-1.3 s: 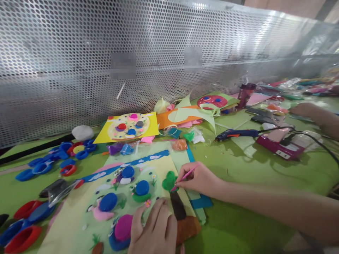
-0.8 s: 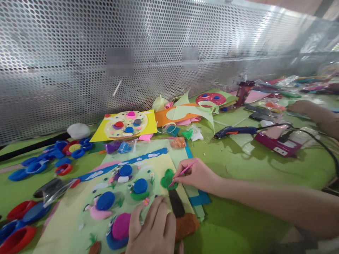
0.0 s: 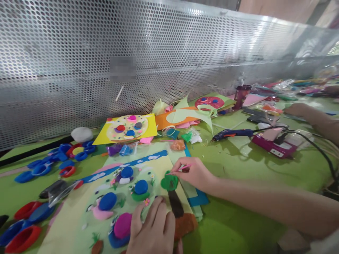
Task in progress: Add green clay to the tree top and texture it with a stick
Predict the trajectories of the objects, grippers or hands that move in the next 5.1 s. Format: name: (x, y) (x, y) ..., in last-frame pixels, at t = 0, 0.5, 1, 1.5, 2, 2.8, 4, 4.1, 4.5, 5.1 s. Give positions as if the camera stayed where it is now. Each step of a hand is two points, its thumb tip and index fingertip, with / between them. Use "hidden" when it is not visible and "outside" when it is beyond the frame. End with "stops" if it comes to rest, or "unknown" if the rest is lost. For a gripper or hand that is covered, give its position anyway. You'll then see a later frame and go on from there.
pink sculpting stick: (179, 170) (186, 183) (189, 192) (190, 192) (192, 159) (198, 163) stops
plastic bag of green clay: (186, 136) (186, 136) (186, 136) (186, 136) (186, 136) (187, 135) (167, 179) (167, 181) (162, 178) (171, 168)
left hand: (171, 229)/(170, 217) (175, 228)/(170, 217) (176, 226)/(169, 218) (173, 224)/(168, 220) (164, 224)/(171, 202) (171, 223)/(170, 197) (164, 181)/(150, 177) (164, 180)/(150, 176) (156, 179)/(146, 178) (155, 182)/(148, 173)
right hand: (171, 173)/(175, 175) (176, 185)/(177, 190) (179, 192)/(176, 200) (181, 191)/(178, 199) (185, 155)/(181, 152) (192, 135)/(192, 128) (159, 185)/(158, 172) (158, 185)/(157, 171) (169, 207)/(148, 160) (164, 190)/(171, 175)

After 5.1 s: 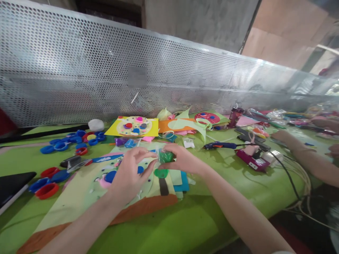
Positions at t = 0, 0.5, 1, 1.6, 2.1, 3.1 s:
pink sculpting stick: (188, 163) (188, 163) (188, 163) (188, 163) (188, 163) (194, 171)
plastic bag of green clay: (166, 157) (165, 160) (166, 160) (164, 164) (185, 141) (190, 147)
small pinch of green clay: hidden hidden hidden (156, 167) (156, 159) hidden
left hand: (154, 161)/(150, 155) (153, 160)/(152, 158) (155, 160)/(148, 134) (152, 165)/(145, 133) (155, 157)/(142, 133) (153, 177)/(165, 154)
right hand: (158, 170)/(165, 161) (158, 173)/(163, 165) (159, 173)/(161, 165) (158, 177)/(159, 168) (177, 145)/(178, 145) (191, 160)/(190, 164)

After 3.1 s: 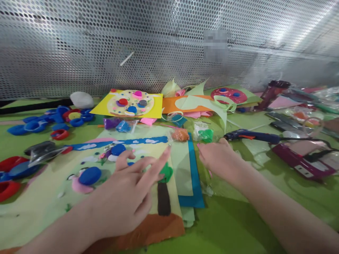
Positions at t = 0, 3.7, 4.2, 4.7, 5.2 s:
pink sculpting stick: (209, 171) (173, 166) (170, 163) (169, 160) (170, 163)
left hand: (146, 185)/(167, 153) (156, 233)/(167, 210) unknown
right hand: (205, 154)/(203, 160) (167, 178)/(173, 181) (163, 172)/(168, 175) (163, 167)/(166, 169) (160, 177)/(169, 174)

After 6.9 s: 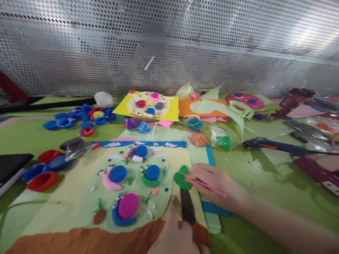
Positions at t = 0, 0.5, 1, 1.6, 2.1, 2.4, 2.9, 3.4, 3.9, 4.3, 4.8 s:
pink sculpting stick: (204, 185) (207, 189) (204, 194) (206, 203) (207, 193) (204, 194) (207, 202) (210, 183) (202, 180) (200, 175) (200, 172)
left hand: (194, 245)/(185, 247) (196, 243)/(186, 249) (180, 244)/(179, 250) (180, 246)/(179, 252) (182, 244)/(180, 249) (184, 245)/(182, 251) (185, 243)/(184, 249) (182, 242)/(180, 250) (180, 246)/(178, 253) (181, 247)/(177, 253) (194, 245)/outside
right hand: (191, 180)/(189, 185) (193, 182)/(190, 189) (193, 186)/(189, 196) (192, 193)/(187, 200) (193, 187)/(187, 192) (189, 189)/(188, 196) (192, 195)/(192, 205) (191, 187)/(196, 194) (188, 185)/(193, 190) (187, 181)/(193, 185) (187, 177)/(193, 182)

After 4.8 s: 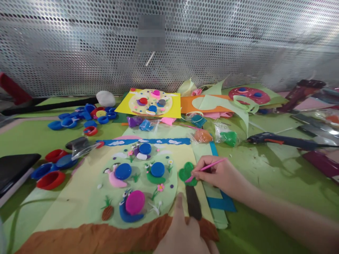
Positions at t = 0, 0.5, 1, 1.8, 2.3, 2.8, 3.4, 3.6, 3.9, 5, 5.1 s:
pink sculpting stick: (206, 168) (203, 164) (210, 183) (213, 186) (213, 191) (214, 189) (213, 195) (214, 198) (215, 200) (209, 185) (208, 184)
left hand: (201, 240)/(190, 250) (206, 236)/(189, 246) (196, 233)/(186, 240) (192, 231)/(183, 235) (192, 231)/(182, 236) (194, 228)/(184, 233) (201, 234)/(188, 238) (202, 234)/(189, 235) (194, 230)/(183, 231) (187, 221)/(184, 233) (187, 223)/(184, 235)
right hand: (192, 174)/(198, 178) (192, 168)/(199, 172) (197, 181)/(198, 189) (201, 179)/(201, 188) (199, 187)/(199, 195) (200, 183)/(202, 194) (199, 189)/(200, 199) (199, 190)/(199, 201) (200, 193)/(198, 203) (194, 186)/(200, 193) (194, 184)/(200, 191)

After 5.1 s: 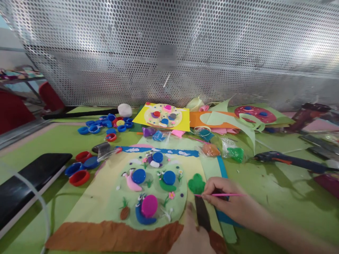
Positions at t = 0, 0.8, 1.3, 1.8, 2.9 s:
pink sculpting stick: (217, 195) (216, 184) (217, 182) (223, 205) (219, 172)
left hand: (194, 239)/(191, 252) (216, 246)/(208, 248) (208, 244)/outside (207, 245)/outside (203, 219)/(198, 232)
right hand: (204, 194)/(210, 201) (204, 184)/(209, 191) (204, 180)/(210, 185) (208, 199)/(208, 207) (211, 175)/(212, 177)

